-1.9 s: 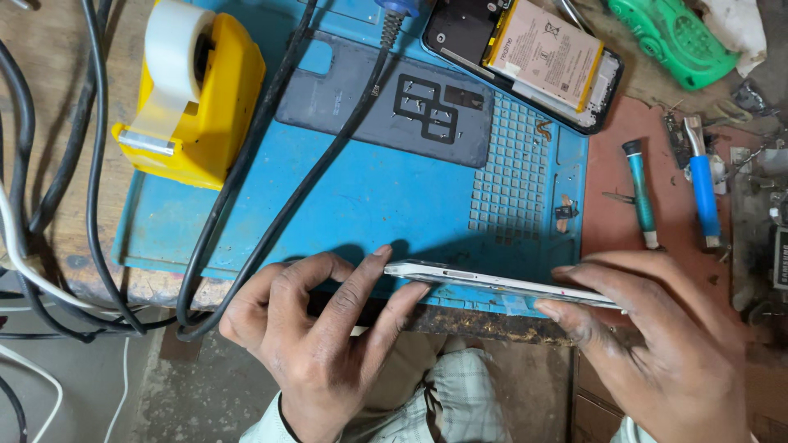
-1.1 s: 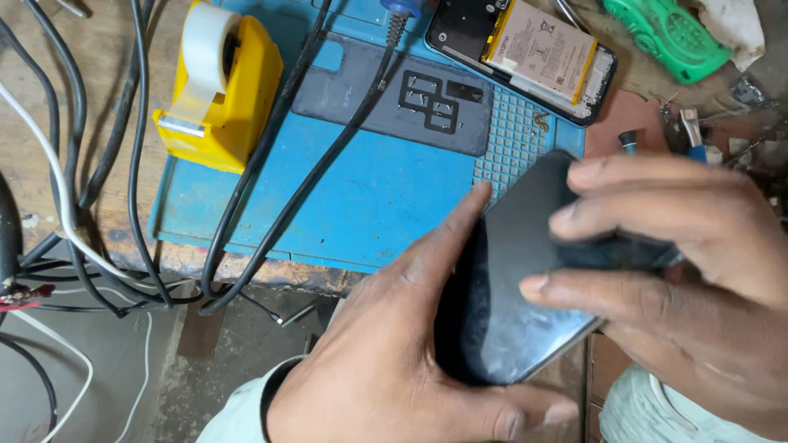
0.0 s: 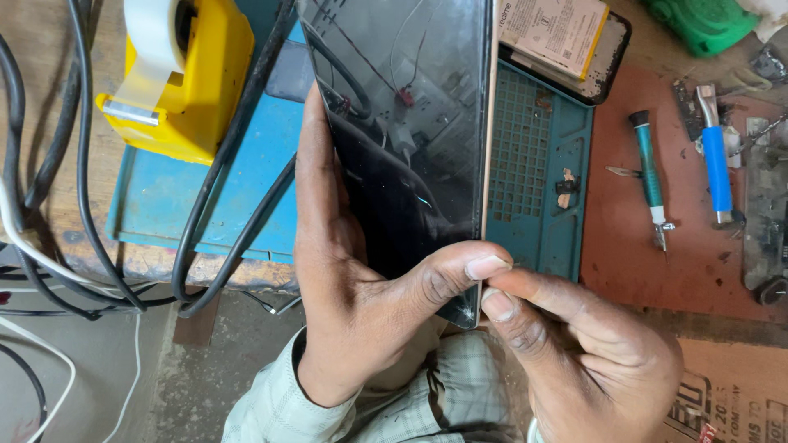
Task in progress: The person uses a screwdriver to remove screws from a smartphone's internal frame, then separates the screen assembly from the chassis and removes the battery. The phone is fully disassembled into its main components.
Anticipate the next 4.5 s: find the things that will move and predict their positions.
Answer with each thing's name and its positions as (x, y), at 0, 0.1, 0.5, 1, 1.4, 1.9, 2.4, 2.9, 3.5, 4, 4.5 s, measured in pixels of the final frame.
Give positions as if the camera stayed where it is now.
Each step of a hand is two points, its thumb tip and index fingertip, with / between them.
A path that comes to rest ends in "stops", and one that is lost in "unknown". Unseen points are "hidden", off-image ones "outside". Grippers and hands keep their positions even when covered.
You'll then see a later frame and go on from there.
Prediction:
white-framed smartphone with cracked screen: (409, 135) (416, 136) (425, 138) (432, 140) (436, 141) (455, 132) (464, 129) (475, 128) (472, 133) (359, 165) (374, 149)
SIM card tray: hidden hidden hidden hidden hidden hidden hidden (502, 263) (522, 257) (443, 96) (460, 85)
left hand: (500, 260)/(331, 86) (503, 263)/(334, 86) (504, 270)/(334, 97) (510, 267)/(343, 83) (512, 275)/(346, 98) (530, 216)/(352, 87) (525, 208)/(371, 102) (521, 212)/(367, 95) (514, 226)/(364, 97) (425, 221)/(288, 94) (450, 209)/(303, 88)
right hand: (499, 300)/(513, 271) (501, 303)/(513, 271) (513, 311)/(518, 284) (514, 314)/(518, 284) (514, 319)/(518, 292) (516, 267)/(534, 234) (519, 260)/(519, 226) (521, 260)/(511, 239) (516, 271)/(513, 243) (467, 101)/(476, 80) (490, 255)/(492, 212)

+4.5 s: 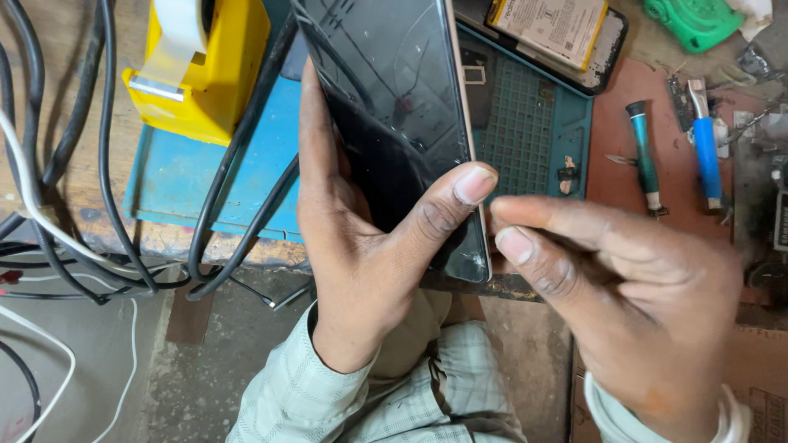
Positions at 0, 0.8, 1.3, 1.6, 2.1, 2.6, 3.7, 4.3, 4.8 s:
white-framed smartphone with cracked screen: (400, 123) (452, 136) (545, 154) (572, 171) (584, 214) (573, 259) (568, 203) (581, 192) (573, 191)
left hand: (475, 182)/(329, 62) (519, 211)/(378, 59) (560, 288)/(458, 75) (557, 307)/(500, 80) (536, 330)/(542, 111) (488, 347)/(577, 156) (515, 336)/(560, 92) (522, 318)/(546, 80) (522, 318)/(544, 80)
right hand: (510, 231)/(512, 188) (521, 262)/(540, 209) (634, 163)/(713, 60) (726, 176)/(727, 122) (755, 238)/(723, 199) (702, 281)/(676, 190) (683, 266)/(692, 177) (661, 260)/(720, 152) (622, 259)/(707, 152)

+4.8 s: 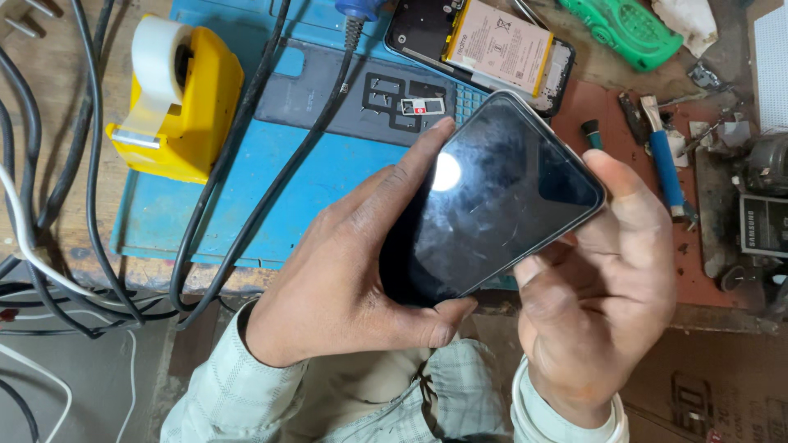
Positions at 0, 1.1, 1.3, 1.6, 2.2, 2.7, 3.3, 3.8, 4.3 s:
white-framed smartphone with cracked screen: (486, 203) (495, 222) (377, 209) (396, 293) (442, 325) (507, 306) (495, 283) (451, 289) (408, 261)
left hand: (458, 318)/(443, 116) (444, 329)/(466, 131) (323, 300)/(424, 138) (303, 330)/(465, 247) (377, 376)/(499, 300) (471, 436)/(488, 206) (463, 392)/(522, 233) (391, 328)/(505, 243) (403, 280)/(420, 223)
right hand: (531, 258)/(599, 162) (645, 230)/(626, 164) (655, 224)/(638, 157) (716, 272)/(719, 207) (513, 329)/(597, 260) (532, 360)/(542, 308) (516, 375)/(648, 247) (590, 346)/(591, 349) (599, 295)/(617, 274)

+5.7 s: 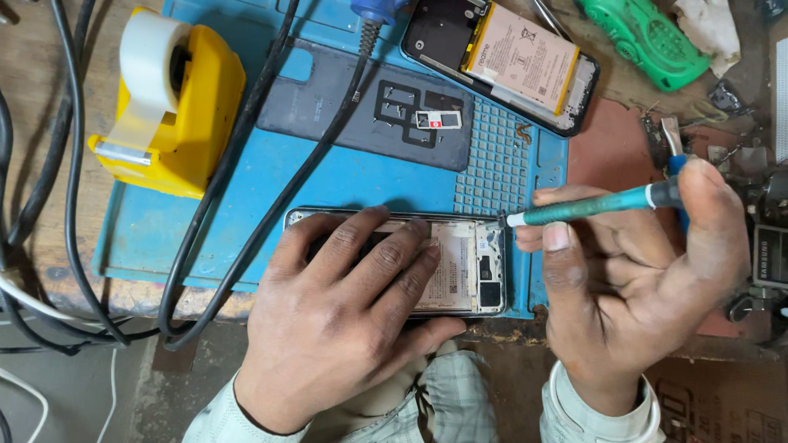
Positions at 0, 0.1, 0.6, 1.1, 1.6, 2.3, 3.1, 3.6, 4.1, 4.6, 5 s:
white-framed smartphone with cracked screen: (396, 263) (395, 264) (392, 260) (394, 256) (391, 254) (393, 254) (390, 261) (403, 272) (403, 272) (424, 272) (403, 391)
teal precision screwdriver: (591, 207) (589, 205) (571, 200) (572, 190) (568, 185) (575, 191) (624, 191) (700, 206) (671, 190) (648, 182) (648, 182)
left hand: (455, 324)/(426, 253) (453, 324)/(424, 252) (444, 327)/(418, 252) (447, 325)/(420, 249) (447, 322)/(420, 246) (451, 323)/(423, 247) (447, 286)/(433, 215) (402, 176)/(405, 173) (432, 309)/(395, 206) (414, 317)/(385, 224) (419, 418)/(419, 312)
right hand: (562, 229)/(679, 200) (562, 232)/(678, 204) (524, 226)/(658, 165) (545, 218)/(673, 156) (535, 214)/(669, 144) (550, 207)/(719, 154) (585, 204)/(767, 170) (673, 218)/outside (646, 194)/(751, 181) (703, 206)/(666, 229) (545, 360)/(562, 307)

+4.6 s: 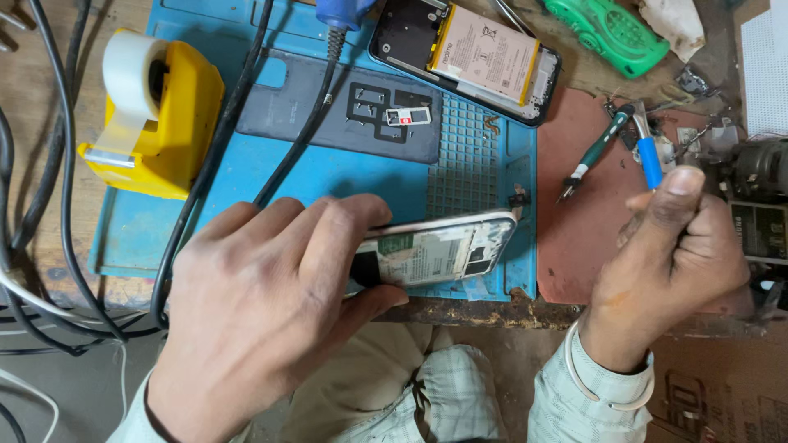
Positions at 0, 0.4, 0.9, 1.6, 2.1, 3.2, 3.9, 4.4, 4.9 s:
white-framed smartphone with cracked screen: (400, 253) (385, 365) (359, 347) (338, 299) (392, 304) (484, 282) (495, 287) (564, 210) (396, 181)
left hand: (394, 296)/(360, 210) (394, 383)/(403, 295) (279, 344)/(373, 264) (247, 296)/(356, 209) (399, 360)/(347, 192) (466, 326)/(566, 199) (467, 338)/(581, 217) (477, 278)/(478, 74) (471, 245)/(355, 109)
right hand: (670, 180)/(641, 207) (521, 333)/(535, 283) (561, 211)/(591, 182) (582, 221)/(595, 196) (584, 313)/(571, 265) (620, 303)/(618, 210) (632, 295)/(640, 241) (714, 256)/(702, 242) (474, 337)/(510, 293)

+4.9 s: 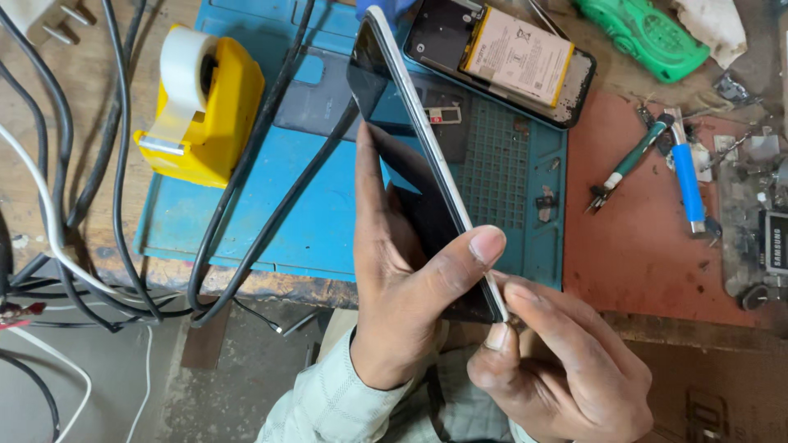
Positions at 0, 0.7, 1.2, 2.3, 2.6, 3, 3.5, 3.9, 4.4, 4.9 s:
white-framed smartphone with cracked screen: (421, 172) (474, 174) (505, 172) (473, 177) (467, 179) (462, 203) (454, 237) (453, 246) (468, 153) (438, 141)
left hand: (497, 233)/(383, 101) (507, 300)/(399, 106) (499, 316)/(430, 98) (442, 293)/(417, 91) (418, 291)/(429, 90) (411, 300)/(443, 115) (383, 322)/(458, 151) (375, 329)/(470, 167) (444, 272)/(426, 75) (450, 224)/(383, 65)
right hand: (494, 329)/(531, 286) (503, 314)/(570, 211) (524, 265)/(617, 130) (570, 165)/(567, 133) (595, 155)/(569, 146) (578, 192)/(542, 133) (557, 210)/(517, 163) (552, 196)/(529, 179) (580, 168)/(533, 137) (441, 257)/(453, 190)

